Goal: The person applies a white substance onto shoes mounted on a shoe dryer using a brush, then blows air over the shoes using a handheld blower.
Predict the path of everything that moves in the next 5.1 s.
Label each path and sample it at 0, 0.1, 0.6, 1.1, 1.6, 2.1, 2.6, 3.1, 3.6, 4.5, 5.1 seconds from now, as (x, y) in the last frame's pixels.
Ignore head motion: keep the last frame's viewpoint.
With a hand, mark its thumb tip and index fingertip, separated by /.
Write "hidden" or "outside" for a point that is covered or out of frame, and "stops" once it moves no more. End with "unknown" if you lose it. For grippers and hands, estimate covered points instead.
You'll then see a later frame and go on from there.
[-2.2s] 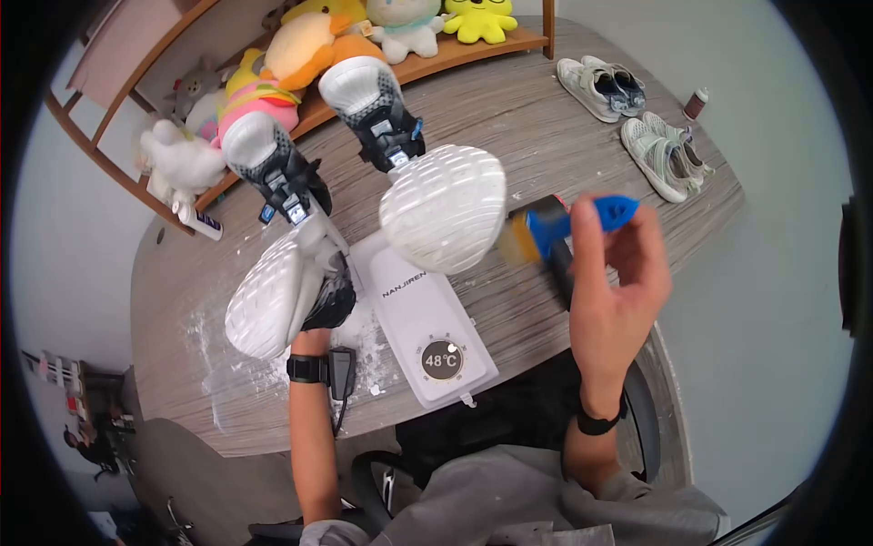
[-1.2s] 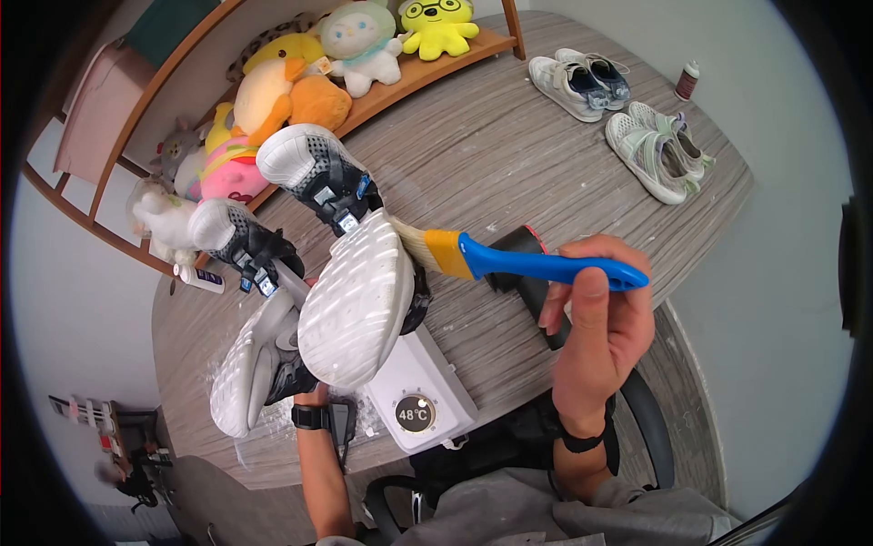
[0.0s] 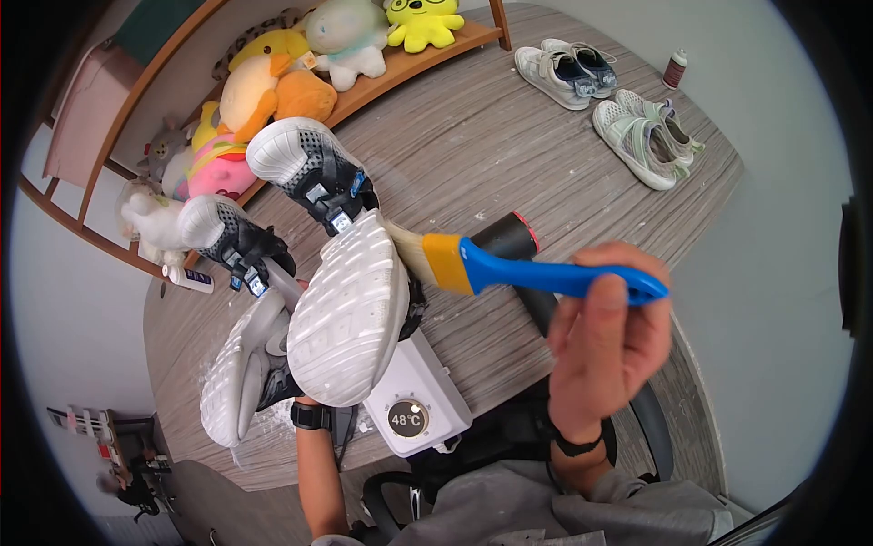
blue and yellow paintbrush: (510, 272) (533, 301) (493, 503) (502, 276) (523, 461) (504, 345) (506, 442) (453, 444) (439, 475) (394, 507) (302, 440)
left hand: (326, 337)/(323, 328) (326, 340)/(323, 331) (327, 345)/(319, 334) (326, 335)/(319, 324) (320, 339)/(317, 327) (322, 338)/(315, 326) (320, 338)/(319, 323) (326, 324)/(321, 305) (302, 306)/(309, 285) (303, 301)/(315, 272) (280, 311)/(292, 287)
right hand: (603, 282)/(591, 251) (655, 312)/(631, 275) outside/(601, 524) (549, 287)/(559, 264) (615, 489)/(628, 438) (522, 329)/(552, 329) (574, 475)/(627, 437) (461, 512)/(452, 490) (458, 529)/outside (395, 542)/outside (312, 437)/(288, 454)

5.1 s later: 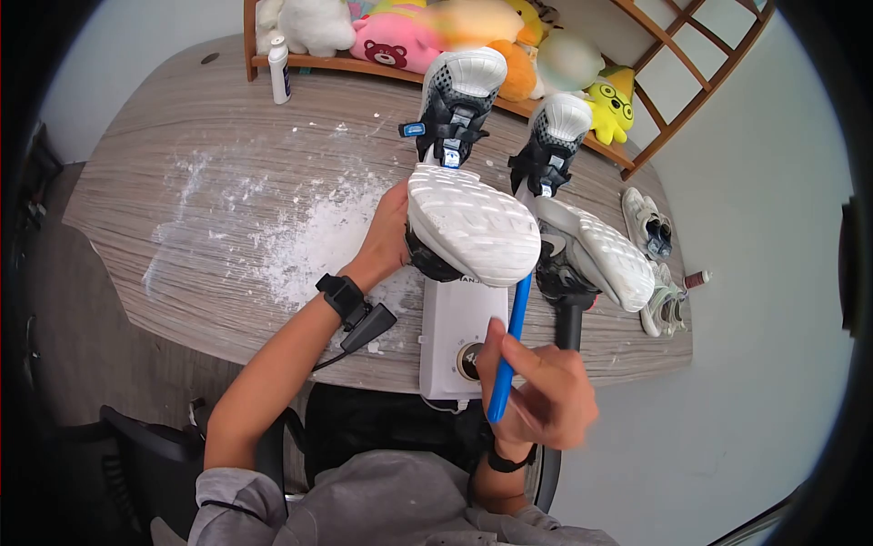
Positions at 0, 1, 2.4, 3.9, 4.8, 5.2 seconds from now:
blue and yellow paintbrush: (516, 328) (548, 382) (578, 416) (582, 349) (566, 296) (586, 388)
left hand: (425, 194)/(443, 186) (432, 214)/(438, 191) (426, 214)/(438, 202) (411, 191)/(431, 197) (427, 195)/(443, 200) (401, 215)/(420, 217)
right hand: (486, 331)/(513, 334) (523, 413)/(554, 438) (552, 484)/(595, 493) (583, 411)/(616, 377) (561, 339)/(592, 313) (612, 432)/(619, 395)

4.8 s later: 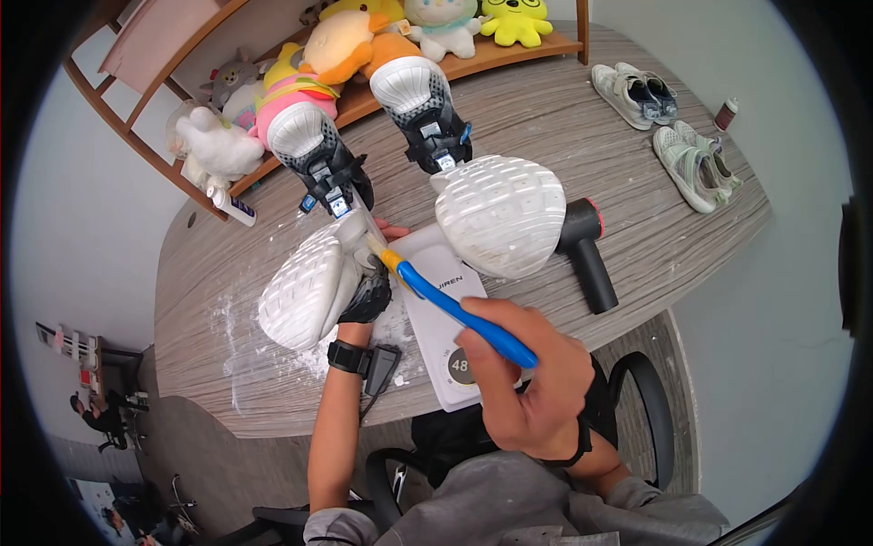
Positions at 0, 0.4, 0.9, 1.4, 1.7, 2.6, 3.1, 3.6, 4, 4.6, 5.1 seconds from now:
blue and yellow paintbrush: (436, 296) (438, 417) (448, 346) (440, 386) (448, 423) (380, 393) (374, 439) (342, 409) (314, 411) (283, 390) (296, 474)
left hand: (368, 233)/(392, 223) (355, 265)/(378, 253) (363, 241)/(384, 224) (360, 244)/(386, 226) (355, 255)/(375, 226) (368, 249)/(367, 221) (339, 239)/(361, 218) (340, 236)/(358, 215) (343, 233)/(364, 217) (352, 229)/(372, 216) (337, 231)/(368, 228)
right hand: (466, 340)/(480, 298) (508, 463)/(526, 406) (467, 379)/(499, 347) (484, 452)/(521, 406) (532, 530)/(562, 458) (394, 458)/(394, 447) (393, 521)/(400, 531) (370, 464)/(344, 459) (340, 472)/(347, 476) (320, 425)/(277, 422) (329, 515)/(315, 528)

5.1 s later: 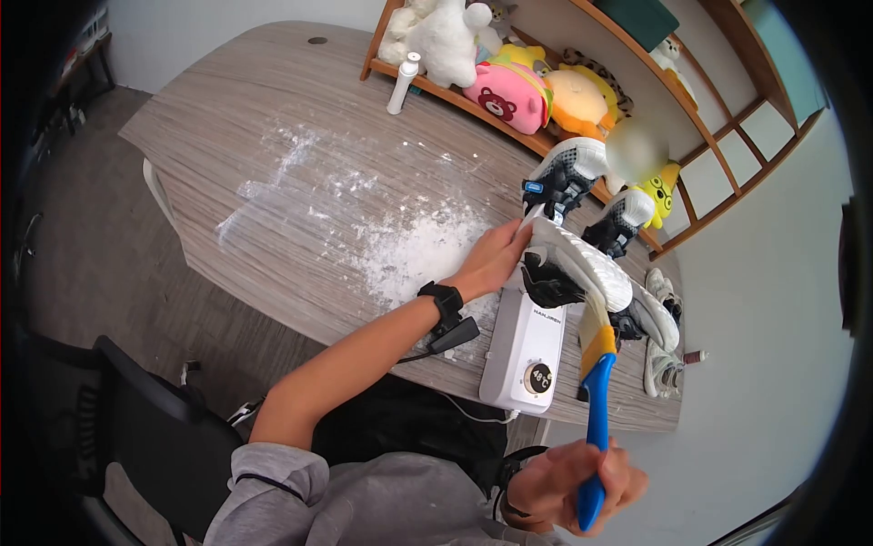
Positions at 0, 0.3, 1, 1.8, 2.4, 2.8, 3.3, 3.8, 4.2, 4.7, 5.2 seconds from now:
blue and yellow paintbrush: (597, 393) (487, 306) (605, 386) (718, 226) (669, 232) (673, 223) (715, 222) (685, 249) (696, 232) (656, 249) (691, 245)
left hand: (529, 224)/(527, 238) (525, 233)/(529, 226) (525, 225)/(528, 233) (517, 256)/(522, 249) (514, 260)/(515, 260) (521, 256)/(520, 255) (539, 239)/(535, 240) (562, 257)/(557, 258) (571, 255)/(565, 256) (595, 261)/(587, 263) (599, 259)/(591, 261)
right hand: (563, 444)/(588, 447) (464, 357)/(460, 326) (580, 431)/(609, 428) (746, 230)/(738, 220) (682, 220)/(675, 219) (680, 218)/(678, 213) (744, 233)/(731, 221) (698, 240)/(681, 243) (708, 239)/(698, 234) (664, 241)/(656, 242) (709, 243)/(692, 236)

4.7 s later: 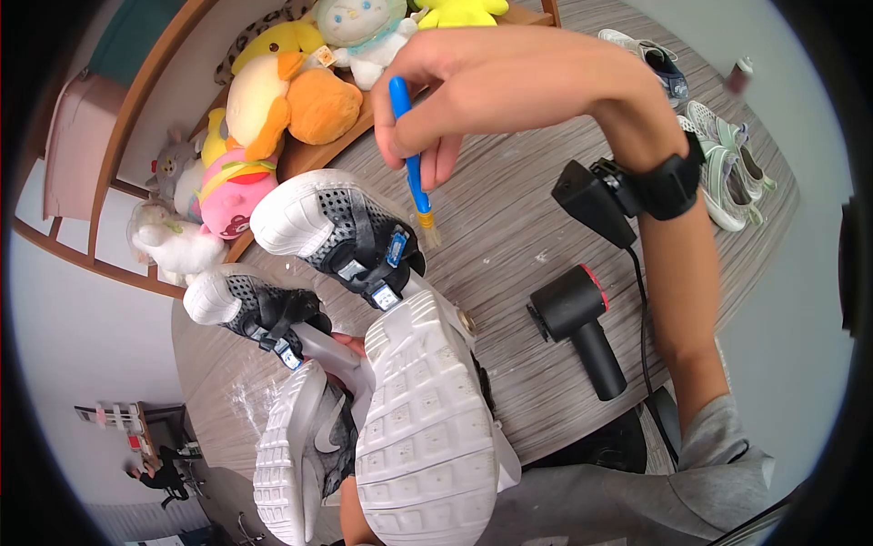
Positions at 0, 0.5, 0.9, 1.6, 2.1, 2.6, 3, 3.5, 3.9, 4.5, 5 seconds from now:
blue and yellow paintbrush: (413, 167) (370, 118) (260, 134) (306, 142) (169, 179) (218, 337) (213, 338) (201, 362) (213, 400) (222, 385) (260, 365)
left hand: (407, 269)/(419, 262) (408, 260)/(420, 255) (395, 259)/(408, 253) (379, 258)/(396, 254) (344, 282)/(363, 275) (305, 340)/(323, 327) (320, 351)/(337, 338) (296, 365)/(326, 346) stops
right hand: (394, 141)/(405, 146) (371, 33)/(365, 78) (370, 27)/(384, 59) outside (183, 139)/(266, 120) (164, 308)/(192, 289) (189, 355)/(203, 320) (188, 372)/(196, 350) (193, 437)/(192, 396) (208, 402)/(219, 377) (270, 378)/(269, 368)

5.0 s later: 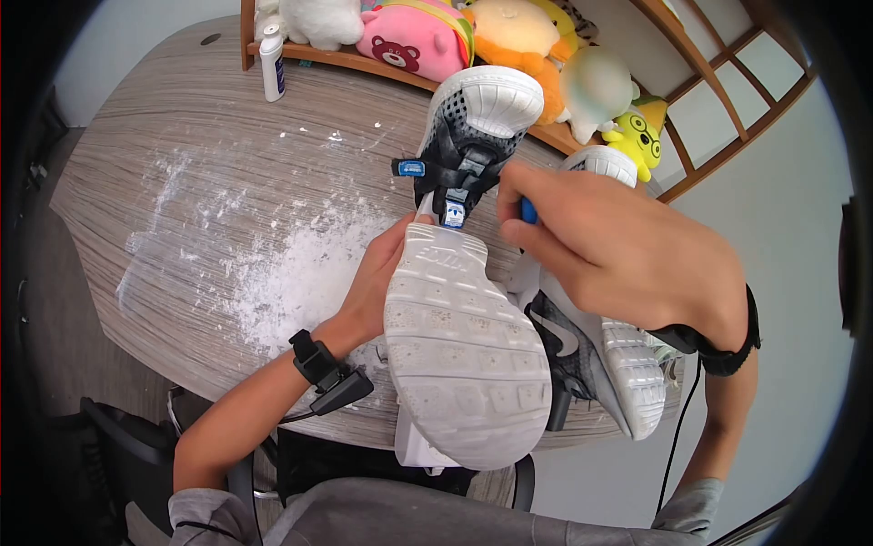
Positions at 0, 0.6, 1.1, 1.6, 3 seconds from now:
blue and yellow paintbrush: (528, 210) (689, 265) (655, 242) (696, 214) (651, 239)
left hand: (422, 225)/(449, 236) (426, 225)/(441, 245) (473, 227)/(478, 246) (467, 232)/(471, 249) (492, 257)/(495, 270)
right hand: (537, 232)/(542, 224) (755, 271)/(742, 246) (677, 244)/(676, 203) (706, 221)/(711, 191) (657, 222)/(639, 241)

